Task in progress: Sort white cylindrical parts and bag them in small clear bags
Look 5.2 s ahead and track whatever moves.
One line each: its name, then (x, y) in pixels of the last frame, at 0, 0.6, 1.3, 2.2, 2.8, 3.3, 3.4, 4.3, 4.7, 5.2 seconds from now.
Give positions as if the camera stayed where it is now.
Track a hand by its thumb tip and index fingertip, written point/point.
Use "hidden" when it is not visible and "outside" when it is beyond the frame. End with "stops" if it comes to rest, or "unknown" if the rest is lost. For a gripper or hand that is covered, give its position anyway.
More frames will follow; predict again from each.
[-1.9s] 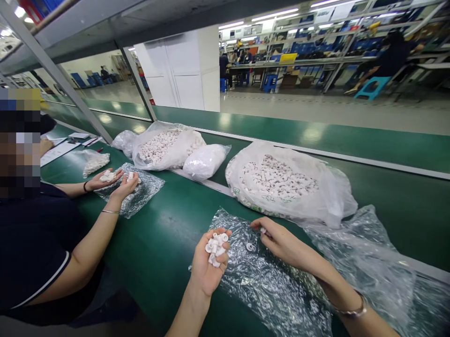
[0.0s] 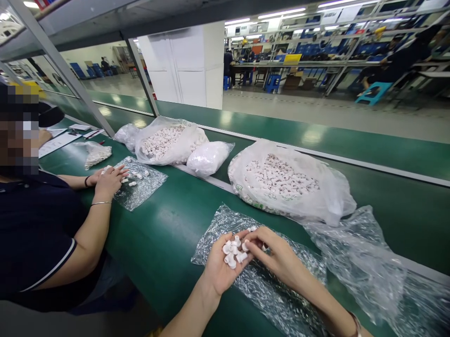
handful of white cylindrical parts: (234, 252) (238, 257) (237, 261) (250, 280) (246, 262) (250, 265) (247, 261) (248, 271) (259, 289) (246, 275)
left hand: (232, 232)/(245, 230) (239, 236)/(252, 235) (239, 237)/(252, 245) (258, 251)/(269, 272) (251, 244)/(259, 241) (254, 244)/(267, 245) (250, 241)/(262, 243) (248, 241)/(266, 242) (262, 251)/(291, 258) (245, 242)/(266, 239)
right hand: (249, 241)/(247, 244) (249, 246)/(244, 244) (260, 247)/(258, 247) (257, 272)/(262, 278) (282, 267)/(279, 262) (288, 274)/(284, 276) (289, 272)/(286, 273) (293, 270)/(287, 270) (278, 289)/(272, 274) (292, 276)/(288, 262)

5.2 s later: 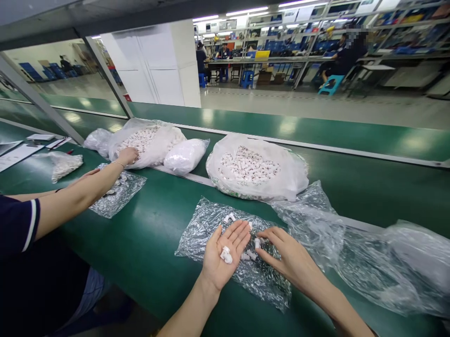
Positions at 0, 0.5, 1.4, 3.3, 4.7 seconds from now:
handful of white cylindrical parts: (226, 255) (236, 254) (247, 241) (247, 241) hidden
left hand: (221, 226)/(240, 221) (227, 227)/(245, 224) (213, 223)/(230, 215) unknown
right hand: (260, 246)/(257, 236) (249, 251)/(246, 256) (256, 246)/(252, 236) (282, 222)/(277, 232) (249, 212)/(247, 225)

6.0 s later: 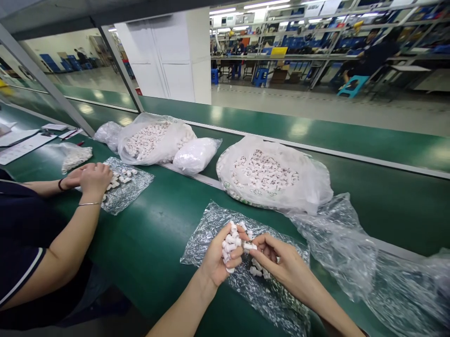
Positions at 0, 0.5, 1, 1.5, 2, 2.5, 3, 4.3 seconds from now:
handful of white cylindrical parts: (231, 245) (232, 246) (242, 253) (239, 251) (238, 257) (243, 259) (231, 250) (222, 240)
left hand: (231, 224)/(242, 230) (231, 224)/(243, 231) (243, 231)/(253, 241) (240, 229)/(251, 243) (243, 232)/(252, 246) (245, 232)/(261, 240) (233, 223)/(244, 230) (221, 221)/(229, 224)
right hand: (251, 249)/(252, 252) (262, 250)/(257, 245) (255, 254)/(254, 250) (265, 252)/(258, 243) (265, 256)/(258, 240) (258, 250)/(256, 243) (262, 245)/(259, 235) (260, 252)/(254, 247)

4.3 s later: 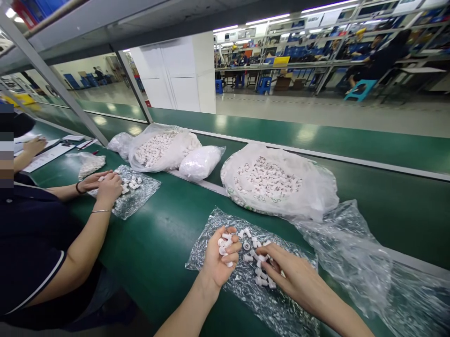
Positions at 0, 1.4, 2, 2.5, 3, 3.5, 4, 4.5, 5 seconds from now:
handful of white cylindrical parts: (226, 246) (238, 256) (235, 250) (230, 244) (246, 257) (237, 245) (241, 248) (249, 254) (235, 236)
left hand: (225, 227)/(232, 231) (234, 232)/(245, 237) (230, 230)/(241, 233) (224, 226)/(236, 228) (244, 239)/(260, 248) (229, 229)/(244, 228) (232, 230)/(248, 231) (246, 240)/(260, 239) (233, 230)/(243, 225)
right hand: (263, 259)/(257, 253) (242, 269)/(246, 261) (249, 266)/(249, 261) (259, 262)/(260, 261) (250, 264)/(248, 260) (257, 260)/(258, 254) (256, 262)/(259, 259) (253, 261)/(254, 257) (260, 260)/(262, 256)

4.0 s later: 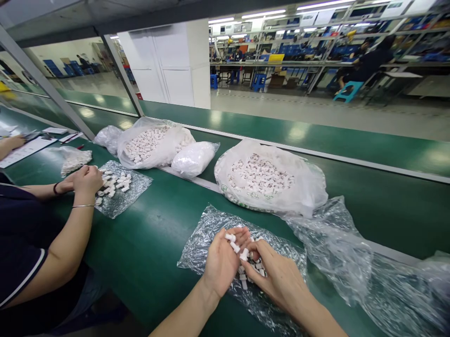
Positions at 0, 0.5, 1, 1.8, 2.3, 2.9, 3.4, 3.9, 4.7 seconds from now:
handful of white cylindrical parts: (234, 244) (242, 250) (228, 233) hidden hidden hidden hidden hidden hidden
handful of white cylindrical parts: hidden hidden hidden hidden (254, 171) (264, 171) (269, 174) (271, 169) (231, 220)
left hand: (225, 227)/(241, 228) (239, 236)/(253, 235) (226, 227)/(236, 222) (241, 244)/(243, 228) (246, 246)/(252, 233) (245, 242)/(252, 242) (237, 233)/(246, 240) (240, 206)/(253, 209) (235, 209)/(244, 206)
right hand: (249, 258)/(252, 255) (245, 257)/(246, 253) (252, 256)/(254, 252) (263, 233)/(262, 233) (247, 173)/(251, 168) (261, 161)/(261, 163) (264, 162)/(263, 164) (267, 154)/(265, 157) (226, 215)/(223, 211)

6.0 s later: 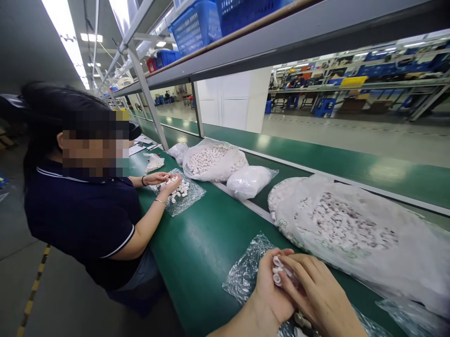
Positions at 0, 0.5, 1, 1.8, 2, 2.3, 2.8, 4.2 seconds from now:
handful of white cylindrical parts: (280, 271) (245, 253) (245, 259) (247, 262) (246, 260) (242, 258) (240, 262) (232, 258)
left hand: (275, 249)/(286, 253) (243, 237)/(247, 235) (242, 243)/(245, 242) (245, 246)/(248, 246) (243, 245)/(245, 244) (239, 242)/(242, 242) (238, 246)/(241, 246) (230, 245)/(232, 243)
right hand: (282, 272)/(277, 259) (335, 291)/(325, 277) (303, 273)/(298, 270) (298, 288)/(298, 286) (296, 279)/(294, 283) (275, 247)/(276, 246) (274, 242)/(271, 240) (282, 293)/(284, 280)

